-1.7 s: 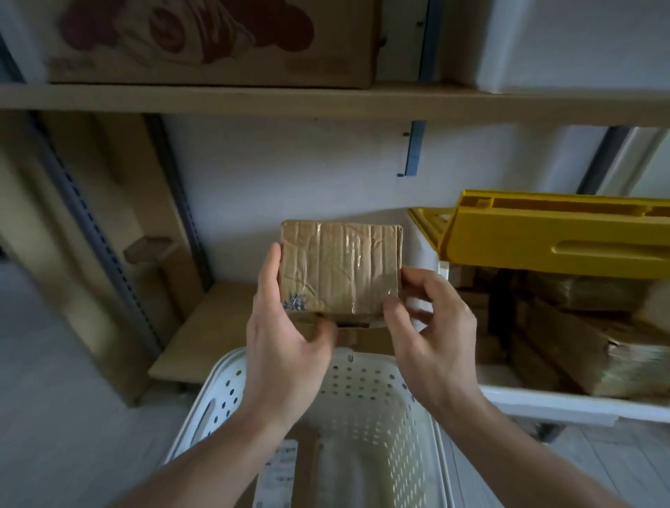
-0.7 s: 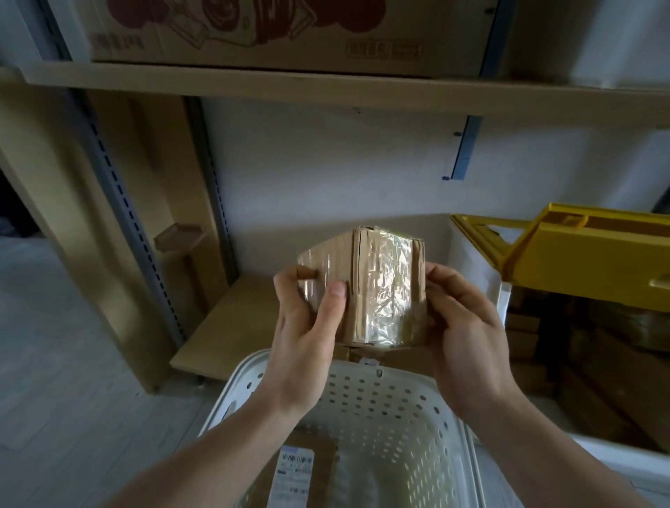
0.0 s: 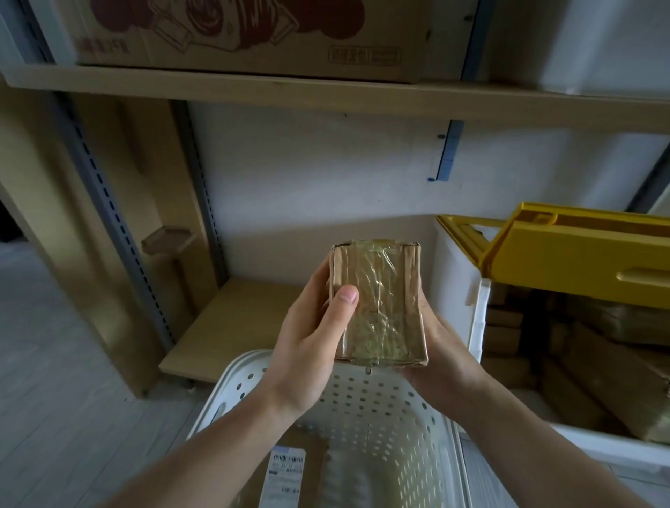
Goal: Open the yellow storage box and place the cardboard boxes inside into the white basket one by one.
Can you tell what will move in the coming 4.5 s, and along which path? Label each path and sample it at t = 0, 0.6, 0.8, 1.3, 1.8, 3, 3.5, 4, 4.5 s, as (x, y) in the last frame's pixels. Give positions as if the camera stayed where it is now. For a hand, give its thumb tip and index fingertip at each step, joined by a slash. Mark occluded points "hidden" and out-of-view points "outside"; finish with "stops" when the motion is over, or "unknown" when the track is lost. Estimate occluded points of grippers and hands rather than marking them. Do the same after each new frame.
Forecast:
small cardboard box with torn white label: (378, 304) (373, 303) (360, 306) (357, 308) (363, 294) (389, 269) (382, 267) (374, 274) (358, 320)
left hand: (357, 291)/(366, 265) (348, 283)/(345, 273) (339, 282)/(333, 259) (325, 290)/(317, 290) (328, 293)/(320, 279) (362, 292)/(351, 285) (347, 289)/(340, 265) (336, 298)/(326, 267) (325, 328)/(321, 307)
right hand: (399, 282)/(363, 276) (367, 294)/(345, 295) (382, 286)/(348, 304) (388, 301)/(392, 304) (416, 303)/(408, 272) (431, 275)/(439, 243) (415, 291)/(432, 238) (408, 299)/(426, 247) (387, 333)/(398, 301)

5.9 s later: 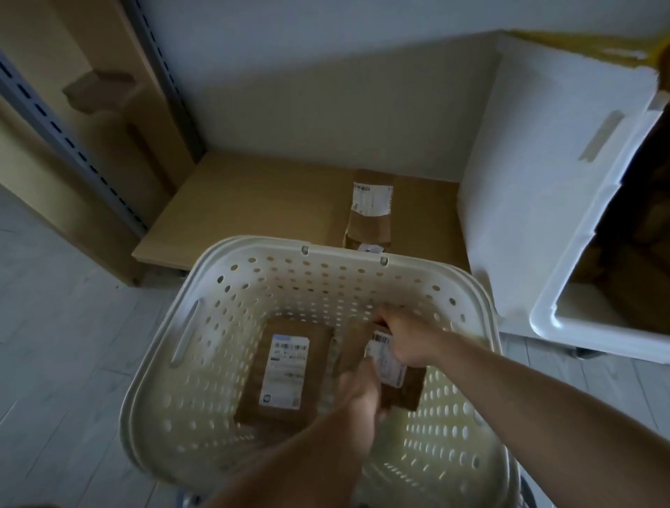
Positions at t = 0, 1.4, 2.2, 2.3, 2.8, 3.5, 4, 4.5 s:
small cardboard box with torn white label: (383, 362) (357, 362) (369, 363) (370, 365) (372, 371) stops
left hand: (365, 363)/(376, 373) (372, 356)/(378, 354) (321, 334)/(341, 357) (326, 329)/(344, 347) (328, 252)/(356, 275) outside/(463, 27) outside outside
right hand: (390, 342)/(370, 320) (362, 345)/(362, 342) (371, 362)/(372, 364) (379, 361)/(373, 363) (368, 308)/(342, 278) (511, 170)/(502, 111) outside outside

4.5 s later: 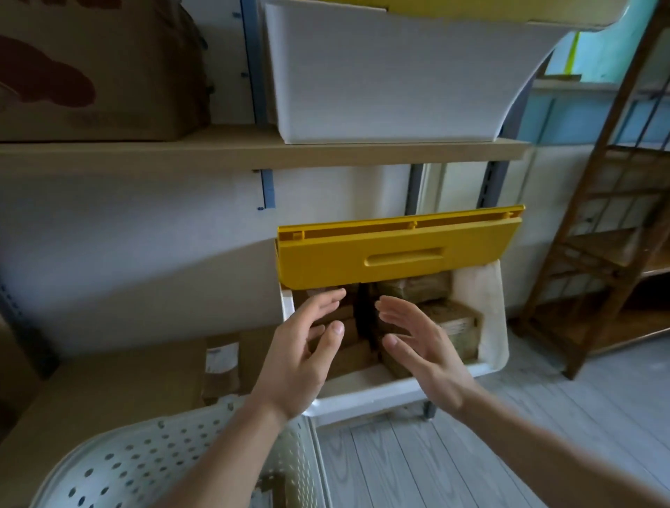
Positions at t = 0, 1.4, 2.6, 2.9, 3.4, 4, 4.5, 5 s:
small cardboard box wrapped in yellowish tape: (417, 289) (404, 291) (303, 340) (241, 327) (186, 323) (187, 325) (167, 336) (175, 333)
left hand: (341, 321)/(348, 291) (407, 278)/(389, 276) (289, 364)/(265, 335) (213, 347)/(178, 326) (135, 354)/(99, 327) (138, 347)/(103, 324) (137, 348)/(98, 325) (137, 350)/(141, 324)
right hand: (383, 332)/(378, 298) (425, 285)/(435, 289) (336, 353)/(350, 345) (265, 348)/(284, 327) (195, 348)/(214, 302) (195, 341)/(216, 303) (177, 343)/(200, 306) (205, 324)/(178, 318)

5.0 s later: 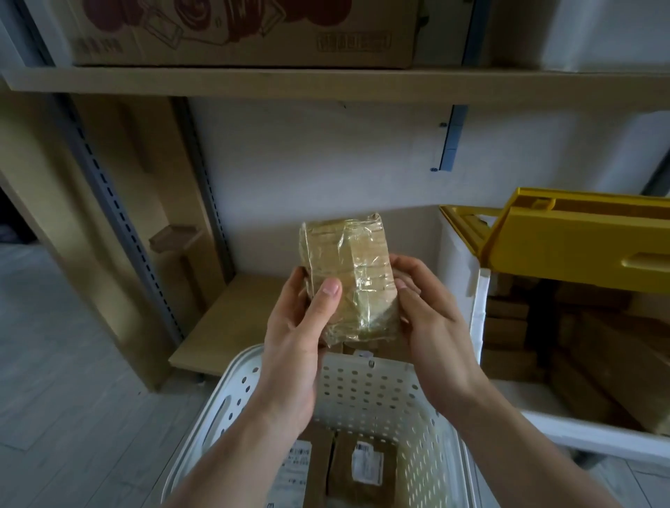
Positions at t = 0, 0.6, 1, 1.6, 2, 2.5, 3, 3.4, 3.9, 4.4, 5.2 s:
small cardboard box wrapped in yellowish tape: (350, 279) (350, 286) (349, 290) (371, 283) (377, 283) (376, 284) (370, 274) (371, 288) (371, 277) (366, 287) (358, 370)
left hand: (343, 288)/(336, 262) (333, 288)/(345, 270) (333, 289)/(348, 276) (364, 295)/(350, 249) (353, 298)/(338, 260) (346, 303)/(336, 265) (338, 296)/(324, 268) (331, 291)/(330, 283) (328, 269)/(323, 284) (321, 278)/(322, 288) (320, 357)/(320, 355)
right hand: (397, 280)/(373, 266) (391, 293)/(371, 272) (382, 300)/(374, 268) (375, 299)/(387, 256) (407, 288)/(421, 254) (405, 288)/(420, 259) (428, 285)/(435, 254) (432, 271)/(415, 263) (409, 292)/(417, 239) (406, 301)/(419, 251) (384, 347)/(394, 347)

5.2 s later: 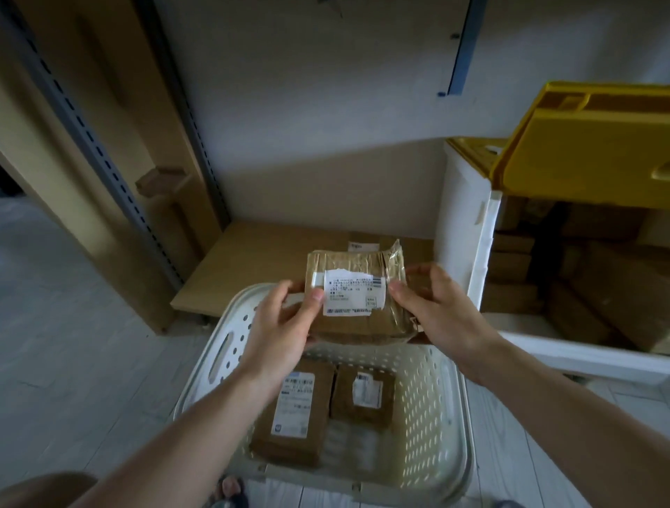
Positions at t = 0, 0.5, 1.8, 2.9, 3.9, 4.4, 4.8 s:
small cardboard box wrapped in yellowish tape: (359, 295) (357, 378) (359, 454) (367, 447) stops
left hand: (320, 290)/(319, 288) (330, 360)/(331, 362) (341, 443)/(331, 412) (337, 349)/(341, 348) (424, 255)/(423, 214) (587, 272)/(605, 239) outside
right hand: (386, 279)/(396, 279) (379, 359)/(392, 361) (375, 443)/(395, 429) (380, 373)/(379, 369) (458, 276)/(466, 203) (614, 295)/(627, 224) outside

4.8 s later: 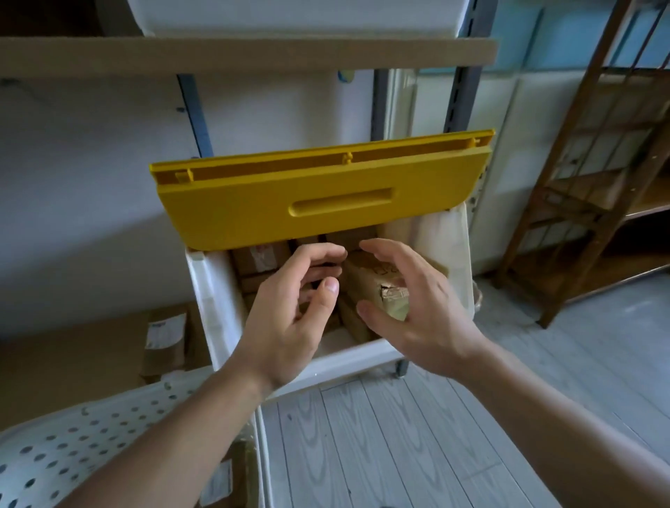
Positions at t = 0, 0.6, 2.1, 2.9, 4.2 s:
long cardboard box with black handwriting: (382, 285) (384, 278) (311, 329) (85, 331) (95, 321)
left hand: (333, 280)/(345, 252) (378, 268)/(375, 262) (237, 379)/(245, 333) outside outside
right hand: (358, 303)/(363, 245) (397, 276)/(403, 251) (323, 331)/(340, 301) (13, 331)/(87, 272) (83, 300)/(3, 321)

